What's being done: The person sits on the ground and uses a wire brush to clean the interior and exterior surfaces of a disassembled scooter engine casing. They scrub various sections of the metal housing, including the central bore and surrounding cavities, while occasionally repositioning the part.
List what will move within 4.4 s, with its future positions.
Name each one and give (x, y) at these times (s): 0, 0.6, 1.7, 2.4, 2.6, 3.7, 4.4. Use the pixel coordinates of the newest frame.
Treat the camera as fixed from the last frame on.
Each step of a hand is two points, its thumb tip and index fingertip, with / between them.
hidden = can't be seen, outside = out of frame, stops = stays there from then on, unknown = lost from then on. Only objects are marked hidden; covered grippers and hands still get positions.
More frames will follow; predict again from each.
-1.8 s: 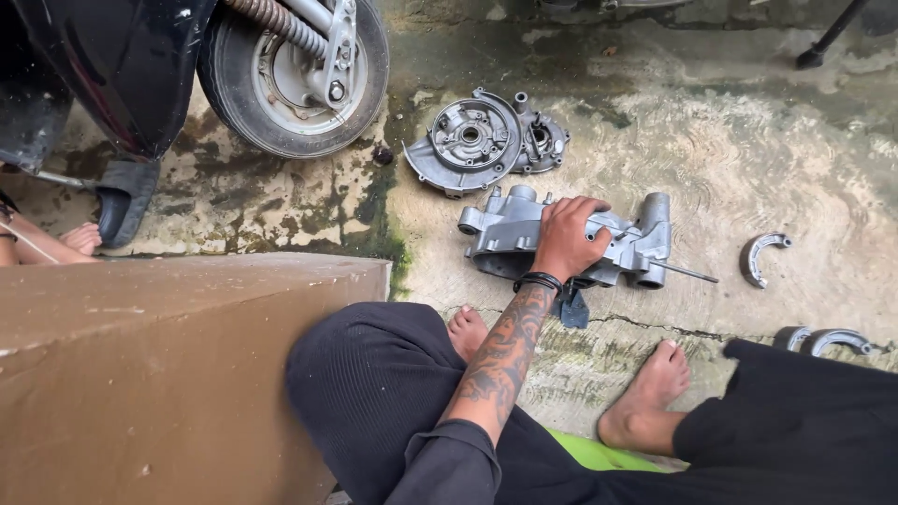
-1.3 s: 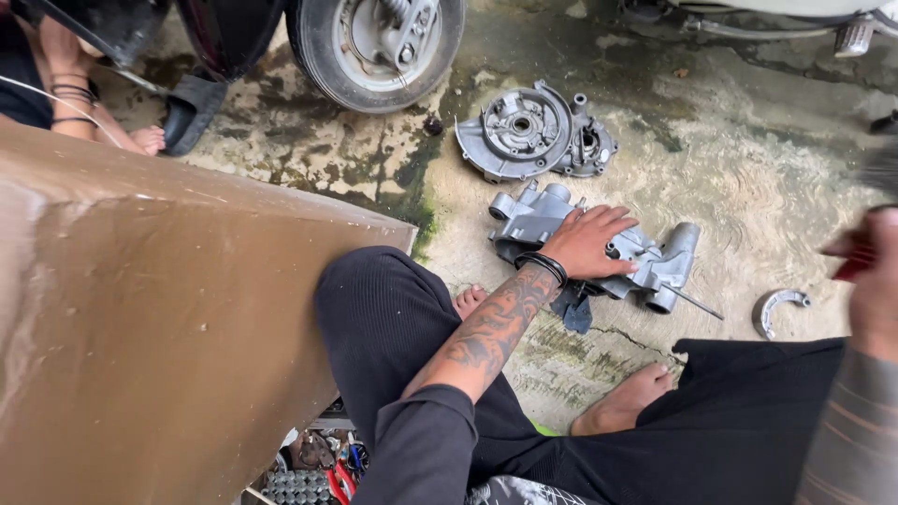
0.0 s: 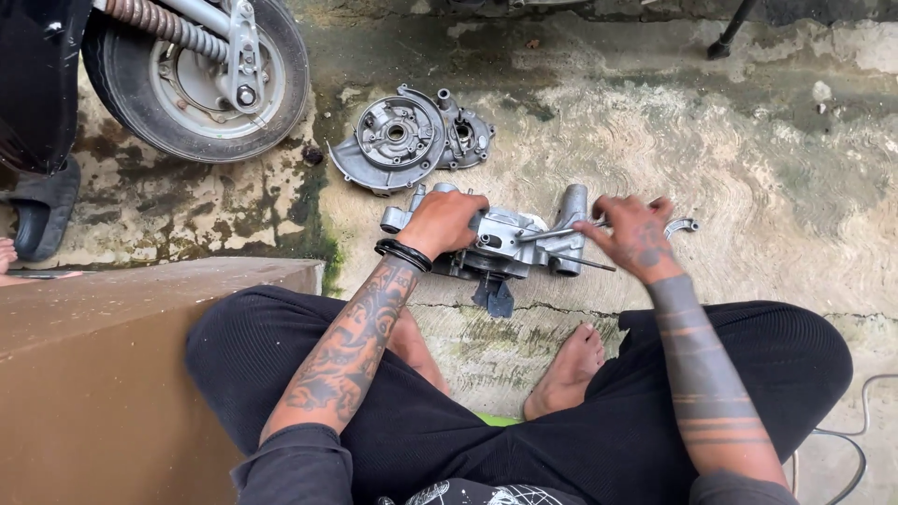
wire brush: (564, 231) (565, 228) (585, 235) (585, 231) (580, 233) (574, 248) (578, 237)
left hand: (472, 231)/(482, 206) (468, 230)/(477, 209) (473, 231)/(479, 220) (476, 222)/(483, 223) (480, 217)/(486, 220) (500, 220)/(506, 223) (505, 228)/(503, 212)
right hand: (576, 225)/(595, 222) (577, 226)/(602, 212) (586, 233)/(620, 214) (588, 226)/(619, 210) (586, 225)/(617, 208) (561, 221)/(589, 221) (573, 210)/(597, 214)

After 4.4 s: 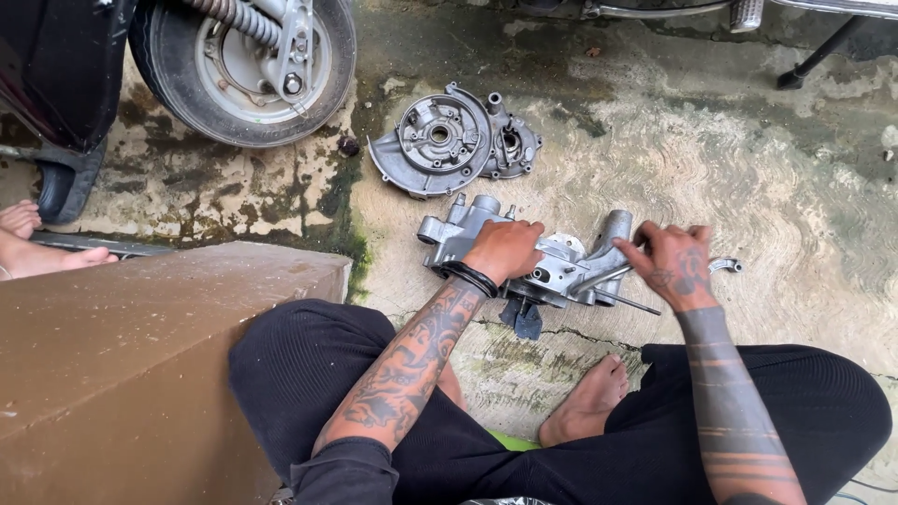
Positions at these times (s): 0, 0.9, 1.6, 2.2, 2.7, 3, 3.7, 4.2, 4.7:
wire brush: (615, 271) (622, 269) (617, 274) (615, 276) (628, 270) (634, 261) (583, 280) (539, 255) (549, 258)
left hand: (537, 251)/(536, 233) (545, 255)/(534, 242) (545, 256)/(535, 240) (544, 256)/(532, 242) (538, 254)/(527, 239) (525, 248)/(518, 233) (498, 266)/(510, 215) (506, 289)/(508, 221) (500, 300)/(507, 221)
right hand: (613, 243)/(638, 249) (620, 236)/(645, 243) (616, 238)/(643, 245) (617, 237)/(642, 248) (635, 230)/(657, 247) (652, 226)/(669, 249) (594, 325)/(592, 297) (560, 307)/(555, 262) (565, 298)/(560, 255)

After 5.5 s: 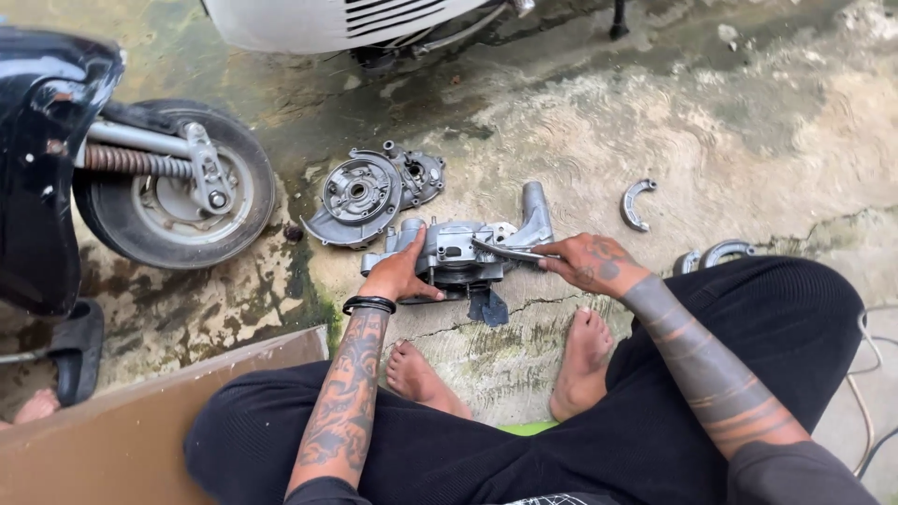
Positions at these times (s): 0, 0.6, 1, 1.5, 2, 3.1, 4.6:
wire brush: (516, 252) (535, 203) (510, 199) (519, 202) (523, 218) (561, 209) (526, 216)
left hand: (441, 299)/(421, 230) (446, 297)/(422, 230) (448, 297)/(424, 230) (448, 299)/(423, 229) (449, 274)/(421, 228) (451, 269)/(421, 229) (464, 260)/(448, 221)
right hand: (542, 259)/(537, 252) (559, 224)/(559, 216) (527, 222)/(516, 210) (539, 221)/(529, 207) (555, 226)/(542, 219) (581, 205)/(577, 202) (555, 214)/(549, 204)

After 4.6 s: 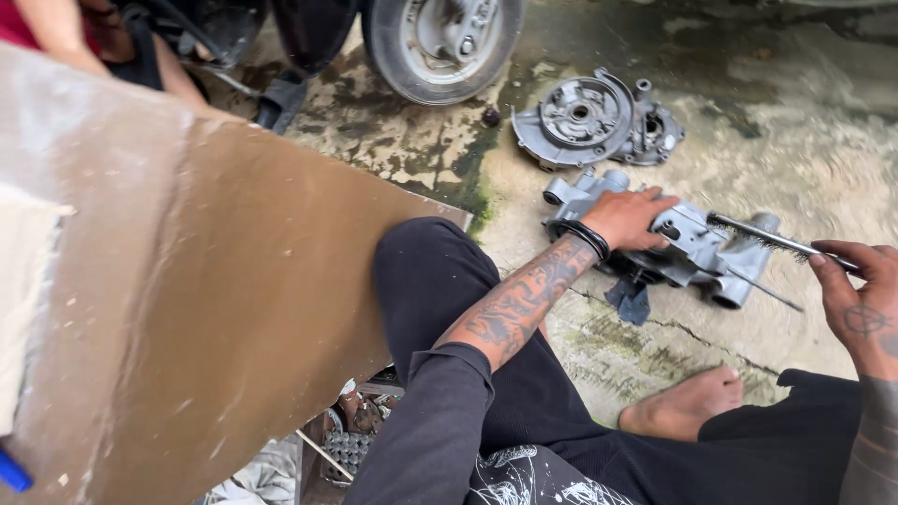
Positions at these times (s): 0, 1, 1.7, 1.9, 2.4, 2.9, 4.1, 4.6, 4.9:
wire brush: (779, 241) (750, 191) (755, 197) (751, 200) (746, 203) (746, 206) (749, 207) (760, 210) (765, 218)
left hand: (664, 241)/(676, 195) (651, 242)/(656, 226) (657, 238)/(659, 227) (661, 230)/(664, 226) (655, 239)/(661, 227) (668, 239)/(649, 234) (655, 239)/(651, 236) (659, 236)/(664, 229) (663, 230)/(652, 227)
right hand: (819, 259)/(821, 246) (787, 198)/(795, 193) (787, 203)/(797, 195) (782, 207)/(792, 201) (777, 212)/(786, 204) (776, 214)/(783, 207) (778, 216)/(785, 208) (792, 217)/(799, 210) (799, 223)/(805, 218)

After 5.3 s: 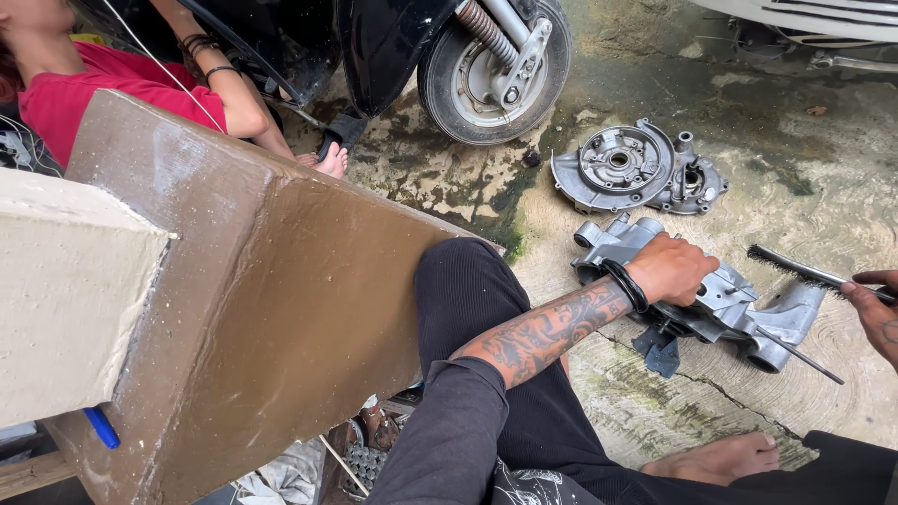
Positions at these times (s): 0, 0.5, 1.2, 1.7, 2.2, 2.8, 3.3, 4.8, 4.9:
long silver engine casing: (699, 292) (696, 289) (677, 282) (685, 286) (690, 286) (690, 286) (687, 286) (681, 270) (674, 266)
wire brush: (811, 272) (805, 270) (792, 294) (748, 313) (786, 306) (766, 308) (823, 303) (718, 305) (717, 297)
left hand: (693, 282)/(692, 274) (684, 285)/(695, 273) (642, 287)/(666, 242) (650, 288)/(673, 246) (654, 287)/(676, 245) (652, 286)/(676, 244) (651, 287)/(673, 245) (692, 282)/(663, 244) (690, 278)/(660, 242)
right hand: (849, 281)/(858, 274) (843, 281)/(852, 273) (828, 303)/(830, 306) (777, 305)/(805, 305) (812, 296)/(858, 289) (791, 298)/(834, 290) (851, 296)/outside (678, 328)/(719, 317) (690, 318)/(726, 308)

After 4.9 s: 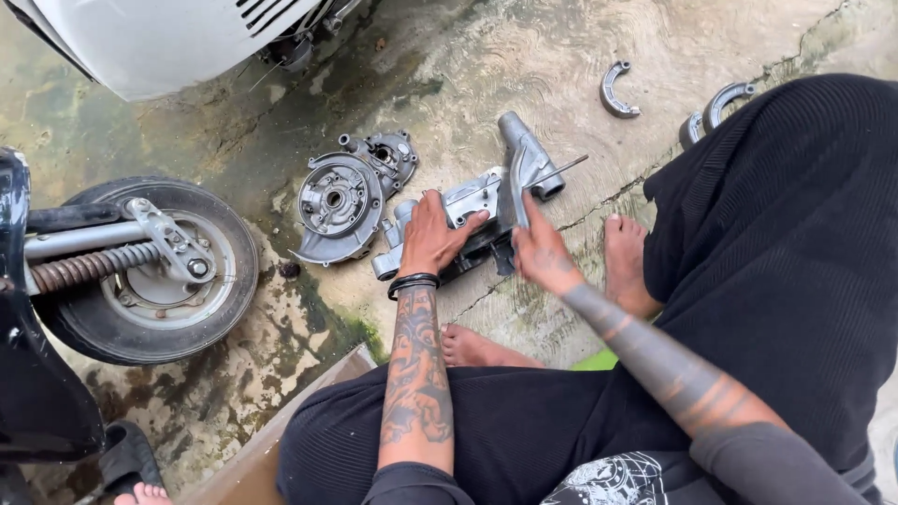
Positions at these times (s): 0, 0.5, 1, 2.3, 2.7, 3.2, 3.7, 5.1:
long silver engine casing: (471, 215) (462, 229) (464, 233) (464, 233) (464, 229) (463, 232) (467, 237) (480, 227)
wire brush: (515, 196) (517, 182) (508, 177) (514, 171) (516, 176) (513, 177) (563, 207) (527, 177)
left hand: (487, 212)/(446, 211) (484, 220)/(446, 218) (485, 222)/(445, 220) (489, 229)/(449, 221) (489, 228)/(449, 221) (489, 232)/(448, 226) (486, 229)/(445, 224) (493, 220)/(453, 216)
right hand: (522, 227)/(527, 194) (511, 227)/(523, 193) (506, 219)/(517, 185) (510, 211)/(519, 175) (510, 226)/(519, 188) (509, 228)/(516, 190) (561, 257)/(568, 217) (511, 224)/(538, 183)

